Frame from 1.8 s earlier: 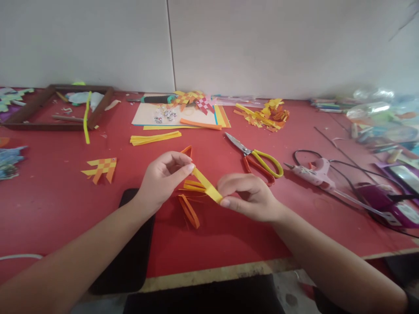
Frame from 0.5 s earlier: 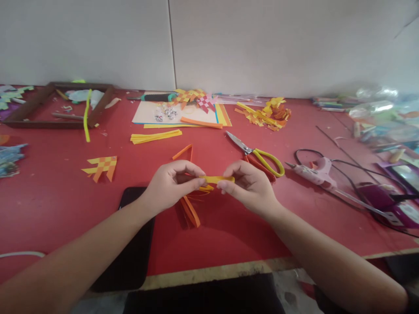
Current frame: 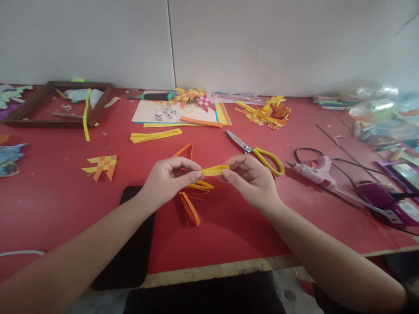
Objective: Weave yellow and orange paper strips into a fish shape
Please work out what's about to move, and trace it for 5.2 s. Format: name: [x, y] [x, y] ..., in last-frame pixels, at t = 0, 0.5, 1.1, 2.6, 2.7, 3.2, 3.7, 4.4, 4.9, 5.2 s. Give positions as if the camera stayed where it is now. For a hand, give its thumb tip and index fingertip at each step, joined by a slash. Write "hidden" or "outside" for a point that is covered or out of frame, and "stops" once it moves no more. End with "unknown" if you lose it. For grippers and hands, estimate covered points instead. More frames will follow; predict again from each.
yellow paper strip: [215, 171] [213, 174] [211, 171] [211, 170] [211, 171] [212, 169] [213, 171] [232, 174] [220, 190] [220, 190]
yellow paper strip: [203, 184] [203, 184] [203, 184] [203, 184] [203, 184] [203, 184] [203, 184] [203, 184] [213, 179] [214, 178]
yellow paper strip: [198, 188] [198, 188] [198, 188] [198, 188] [198, 188] [198, 188] [198, 188] [198, 188] [206, 180] [203, 172]
left hand: [203, 174]/[199, 172] [202, 173]/[199, 168] [202, 171]/[196, 165] [200, 171]/[195, 164] [200, 171]/[194, 164] [199, 171]/[196, 164] [203, 177]/[202, 171] [211, 198]/[207, 181] [205, 180]/[205, 179] [202, 173]/[201, 166]
right hand: [224, 171]/[228, 168] [225, 171]/[231, 169] [223, 172]/[229, 169] [223, 171]/[227, 177] [223, 170]/[228, 176] [227, 166]/[229, 174] [228, 165]/[229, 167] [236, 157]/[235, 157] [216, 181]/[212, 179] [226, 164]/[224, 166]

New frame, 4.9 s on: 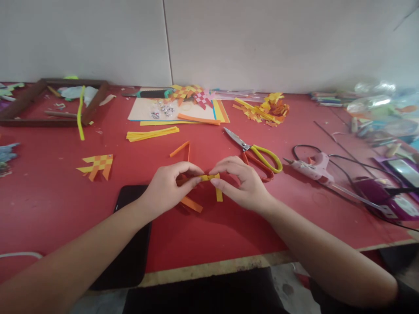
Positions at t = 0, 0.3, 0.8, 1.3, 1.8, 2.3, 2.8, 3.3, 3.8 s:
yellow paper strip: [211, 177] [212, 176] [210, 189] stops
yellow paper strip: [204, 178] [200, 170] [196, 180] [198, 184] stops
orange paper strip: [192, 205] [192, 205] [192, 205] [192, 205] [190, 205] [229, 153] [211, 189] [210, 186] [201, 160]
left hand: [203, 178]/[203, 177] [200, 171]/[199, 164] [198, 172]/[196, 163] [194, 170]/[196, 168] [181, 154]/[180, 154] [203, 176]/[207, 169] [204, 178]/[199, 166] [200, 172]/[192, 158] [186, 155]/[178, 150]
right hand: [214, 179]/[210, 177] [224, 162]/[222, 163] [215, 173]/[211, 167] [208, 187]/[209, 188] [203, 214]/[206, 208] [231, 172]/[236, 174] [215, 196]/[206, 195] [211, 191]/[209, 189] [226, 161]/[231, 160]

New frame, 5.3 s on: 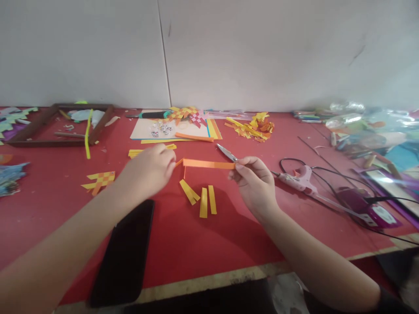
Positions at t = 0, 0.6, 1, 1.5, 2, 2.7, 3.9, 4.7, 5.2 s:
yellow paper strip: [189, 192] [189, 203] [198, 185] [195, 197] [192, 208] [191, 203] [195, 207] stops
orange paper strip: [209, 164] [217, 174] [224, 211] [215, 225] [232, 226] stops
left hand: [176, 163]/[174, 168] [185, 198]/[183, 194] [194, 179]/[192, 175] [193, 185]/[193, 181] [190, 195]/[197, 186] [188, 197]/[191, 188] [189, 212]/[195, 200] stops
right hand: [238, 165]/[242, 166] [234, 170]/[241, 162] [225, 177]/[230, 173] [213, 191]/[215, 189] [226, 186]/[222, 183] [204, 202]/[203, 203] [205, 208]/[199, 196] [210, 194]/[208, 188] [207, 202]/[204, 196]

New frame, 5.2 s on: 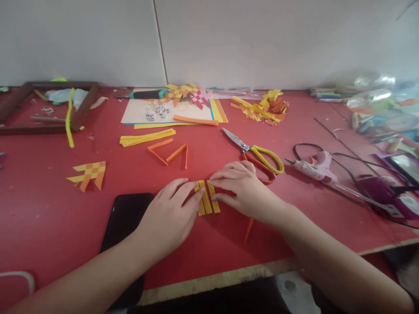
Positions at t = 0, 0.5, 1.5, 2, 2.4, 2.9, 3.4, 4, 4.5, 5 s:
yellow paper strip: [213, 197] [211, 197] [213, 195] [212, 199] [212, 200] [210, 202] [212, 196] [219, 183] [215, 183] [210, 183]
yellow paper strip: [206, 198] [206, 198] [206, 199] [205, 197] [205, 196] [204, 196] [205, 198] [208, 209] stops
left hand: [195, 205]/[202, 190] [194, 206]/[201, 191] [194, 206]/[203, 192] [193, 207]/[207, 195] [193, 206]/[205, 196] [194, 207]/[204, 197] [193, 207]/[203, 199] [197, 209]/[207, 198] [217, 191]/[205, 181] [215, 197]/[196, 177]
right hand: [212, 194]/[209, 187] [211, 190]/[205, 185] [213, 192]/[209, 188] [213, 192]/[208, 188] [213, 185]/[208, 188] [211, 196]/[209, 190] [217, 186]/[210, 187] [214, 185]/[211, 180] [215, 195]/[203, 189] [215, 195]/[218, 194]

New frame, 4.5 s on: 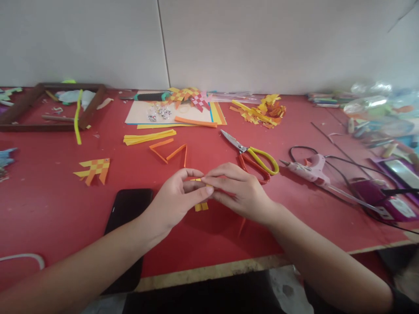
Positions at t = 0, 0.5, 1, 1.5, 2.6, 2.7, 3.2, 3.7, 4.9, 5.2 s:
yellow paper strip: [210, 180] [205, 179] [210, 181] [215, 167] [207, 180] [206, 180] [204, 175] [197, 170] stops
yellow paper strip: [204, 205] [204, 205] [204, 205] [204, 205] [204, 205] [204, 205] [202, 193] [201, 181] stops
yellow paper strip: [198, 207] [198, 207] [198, 207] [198, 207] [196, 192] [195, 192] [195, 194] [191, 186] [188, 192] [188, 187]
left hand: [212, 187]/[202, 179] [210, 193]/[194, 174] [212, 195]/[202, 190] [213, 199]/[205, 184] [201, 204]/[194, 182] [199, 204]/[194, 181] [193, 198]/[193, 188] [191, 185]/[188, 195] [187, 187]/[190, 189] [187, 182]/[186, 170]
right hand: [210, 191]/[200, 185] [210, 190]/[213, 190] [226, 176]/[221, 176] [215, 174]/[213, 168] [209, 181]/[203, 179] [210, 179]/[202, 177] [203, 193]/[201, 189] [202, 204]/[199, 205] [199, 209]/[195, 201] [196, 209]/[192, 202]

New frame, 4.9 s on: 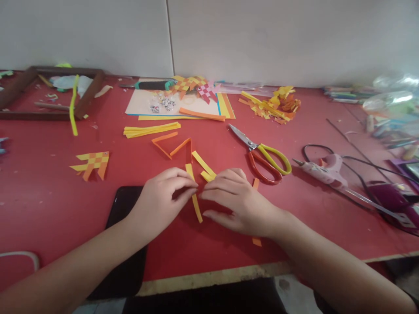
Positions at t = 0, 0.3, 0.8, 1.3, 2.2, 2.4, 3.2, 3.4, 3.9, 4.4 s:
yellow paper strip: [208, 177] [208, 177] [208, 177] [208, 177] [215, 182] [214, 182] [214, 193] [214, 194] [213, 194] [214, 200]
yellow paper strip: [194, 193] [195, 187] [200, 191] [201, 198] [207, 196] [206, 194] [200, 185] stops
left hand: [193, 186]/[196, 188] [193, 181]/[191, 167] [195, 181]/[192, 155] [192, 180]/[191, 164] [205, 211]/[207, 202] [207, 212]/[206, 200] [205, 212]/[201, 196] [206, 213]/[206, 197] [202, 214]/[203, 200] [207, 218]/[210, 196]
right hand: [206, 210]/[201, 202] [202, 211]/[197, 202] [208, 202]/[191, 196] [214, 213]/[200, 214] [226, 177]/[213, 173] [222, 177]/[210, 175] [217, 188]/[205, 181] [215, 188]/[204, 179] [218, 187]/[204, 177] [219, 191]/[205, 179]

